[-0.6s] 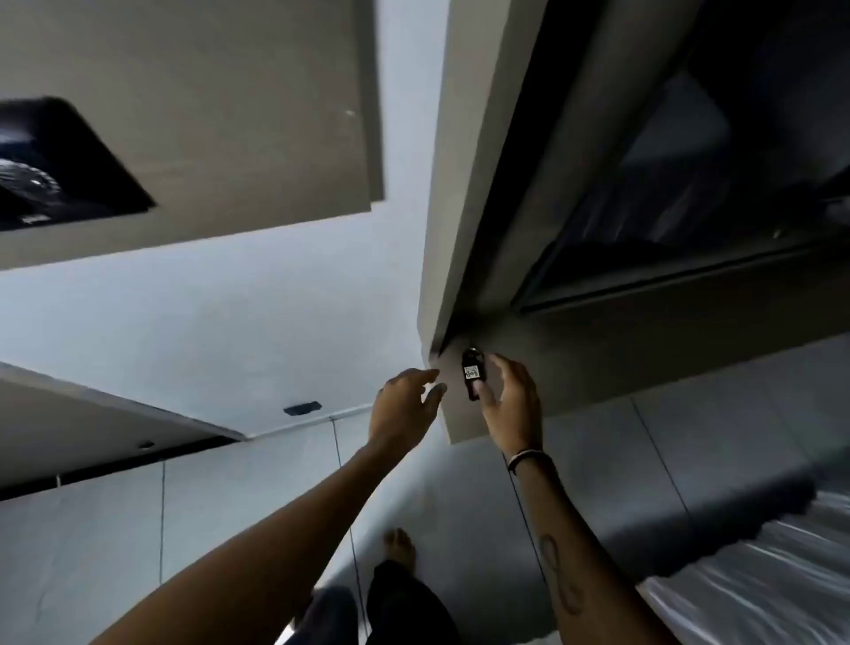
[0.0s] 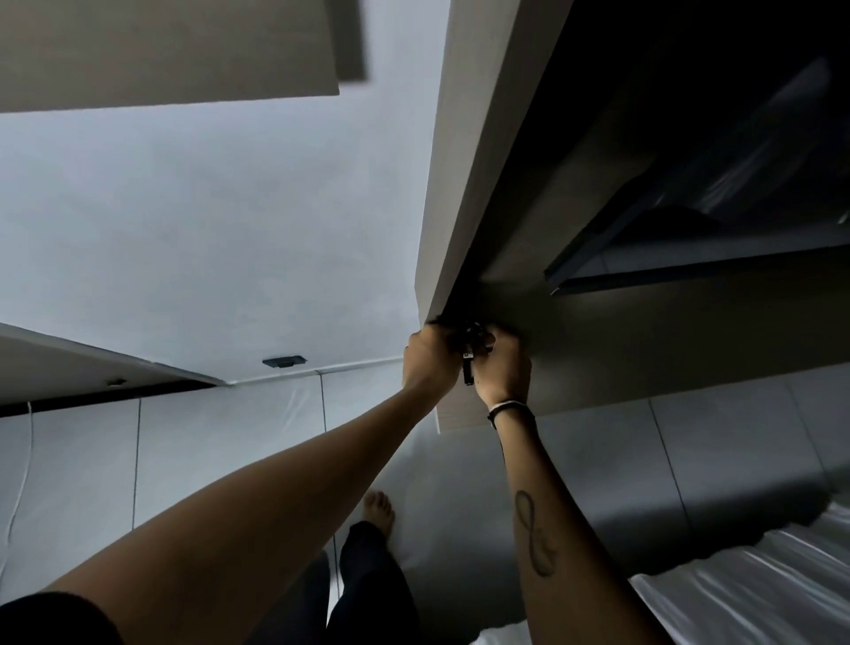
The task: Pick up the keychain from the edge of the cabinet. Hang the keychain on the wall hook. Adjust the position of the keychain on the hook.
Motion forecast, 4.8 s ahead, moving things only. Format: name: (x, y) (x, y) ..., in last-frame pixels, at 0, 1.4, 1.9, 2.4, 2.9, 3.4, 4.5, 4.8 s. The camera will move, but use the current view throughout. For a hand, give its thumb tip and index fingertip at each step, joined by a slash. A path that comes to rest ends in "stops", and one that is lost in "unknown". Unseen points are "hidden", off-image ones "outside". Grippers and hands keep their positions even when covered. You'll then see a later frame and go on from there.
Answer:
black keychain with white label: (471, 351) outside hidden hidden hidden hidden hidden hidden
right hand: (479, 346)/(475, 329) outside unknown

